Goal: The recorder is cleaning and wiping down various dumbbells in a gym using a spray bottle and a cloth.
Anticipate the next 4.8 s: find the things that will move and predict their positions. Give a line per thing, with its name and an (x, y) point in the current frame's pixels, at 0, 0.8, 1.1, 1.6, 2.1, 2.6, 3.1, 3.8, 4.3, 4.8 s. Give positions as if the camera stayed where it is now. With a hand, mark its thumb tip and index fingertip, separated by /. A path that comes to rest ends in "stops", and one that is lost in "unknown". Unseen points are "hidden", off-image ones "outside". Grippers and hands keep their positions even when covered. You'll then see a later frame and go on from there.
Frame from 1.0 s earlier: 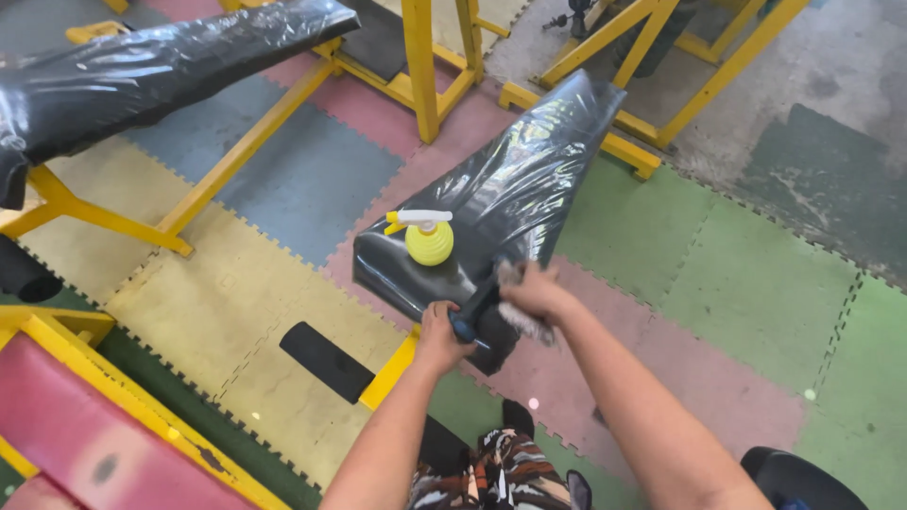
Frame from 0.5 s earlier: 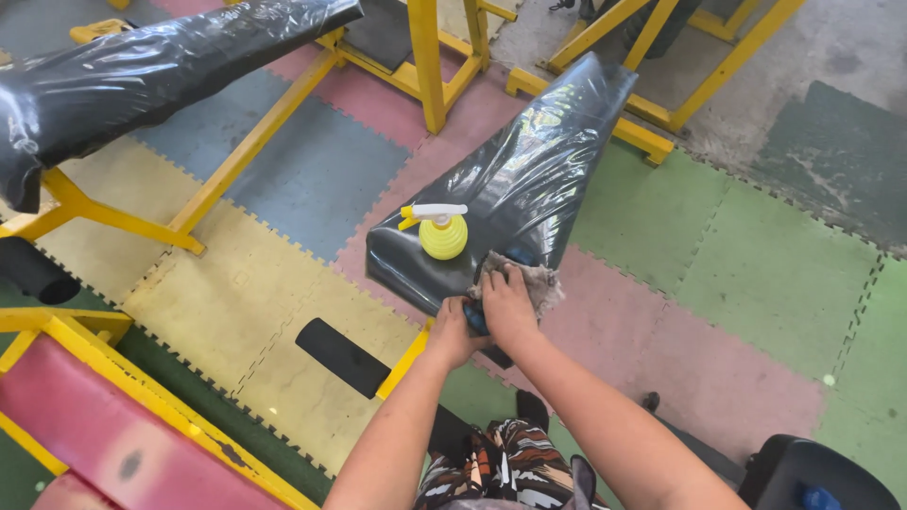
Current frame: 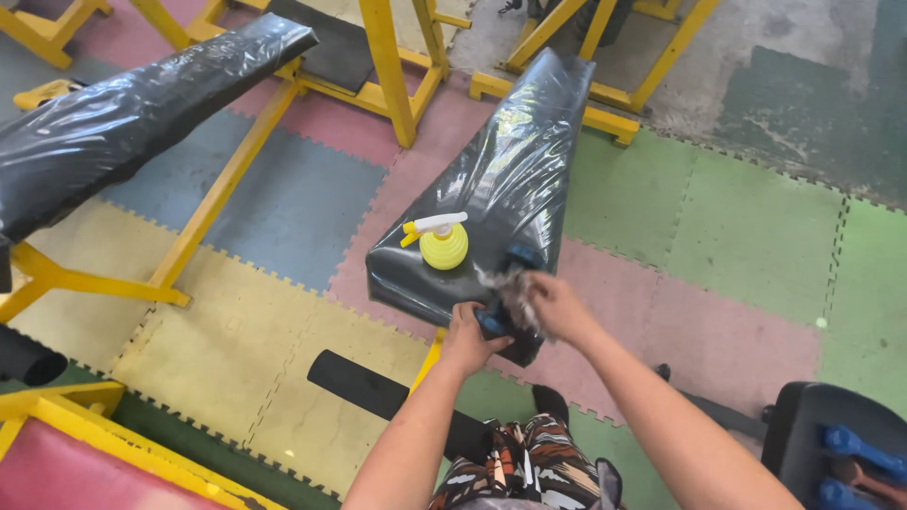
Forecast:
dark blue dumbbell: (507, 290) (507, 293) (503, 290) (505, 285) (491, 279) (497, 280) (497, 279) (499, 283) (523, 277) (517, 288)
gray-brown cleaning cloth: (517, 297) (531, 326) (514, 254) (514, 246) (503, 226) (497, 305) (540, 251) (508, 243) (524, 234) (527, 272)
left hand: (508, 342)/(480, 305) (505, 345)/(478, 304) (510, 336)/(470, 301) (513, 321)/(471, 302) (466, 302)/(496, 327) (466, 295)/(501, 327) (509, 315)/(465, 297) (513, 329)/(467, 303) (538, 322)/(490, 298) (526, 318)/(476, 302)
right hand: (530, 291)/(522, 277) (532, 312)/(527, 309) (518, 273)/(507, 245) (511, 257)/(507, 231) (510, 254)/(504, 203) (517, 319)/(491, 286) (543, 269)/(546, 230) (509, 257)/(508, 230) (530, 248)/(528, 223) (525, 303)/(511, 263)

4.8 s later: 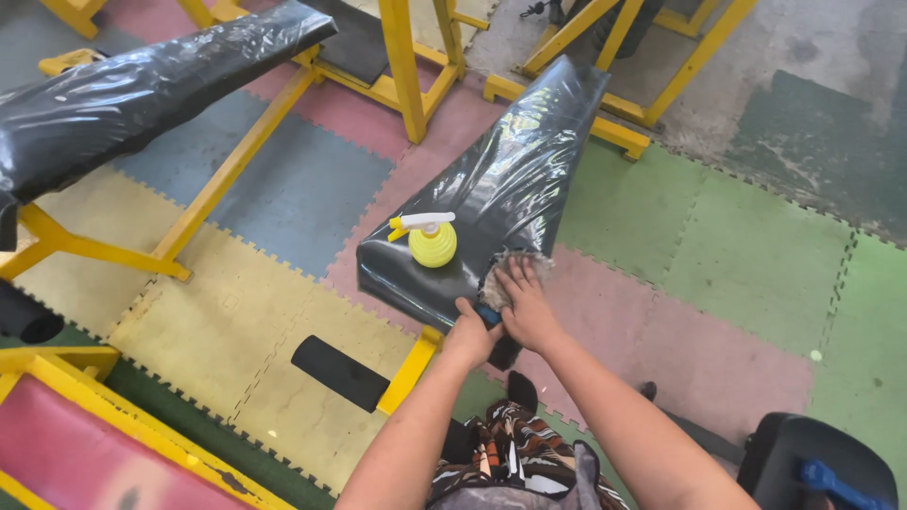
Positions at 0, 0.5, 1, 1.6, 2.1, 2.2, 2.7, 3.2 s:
dark blue dumbbell: (502, 292) (500, 289) (497, 285) (487, 275) (490, 271) (493, 271) (490, 268) (490, 255)
gray-brown cleaning cloth: (513, 276) (525, 281) (508, 327) (483, 284) (490, 271) (492, 283) (492, 263) (513, 210)
left hand: (507, 322)/(461, 302) (497, 322)/(462, 312) (479, 312)/(458, 308) (472, 301)/(454, 303) (467, 292)/(448, 294) (461, 290)/(443, 289) (454, 285)/(448, 291) (461, 281)/(457, 277)
right hand: (508, 307)/(498, 266) (529, 299)/(519, 281) (516, 326)/(508, 315) (497, 298)/(485, 264) (507, 295)/(494, 260) (508, 295)/(496, 265) (507, 289)/(497, 247) (519, 232)/(514, 199)

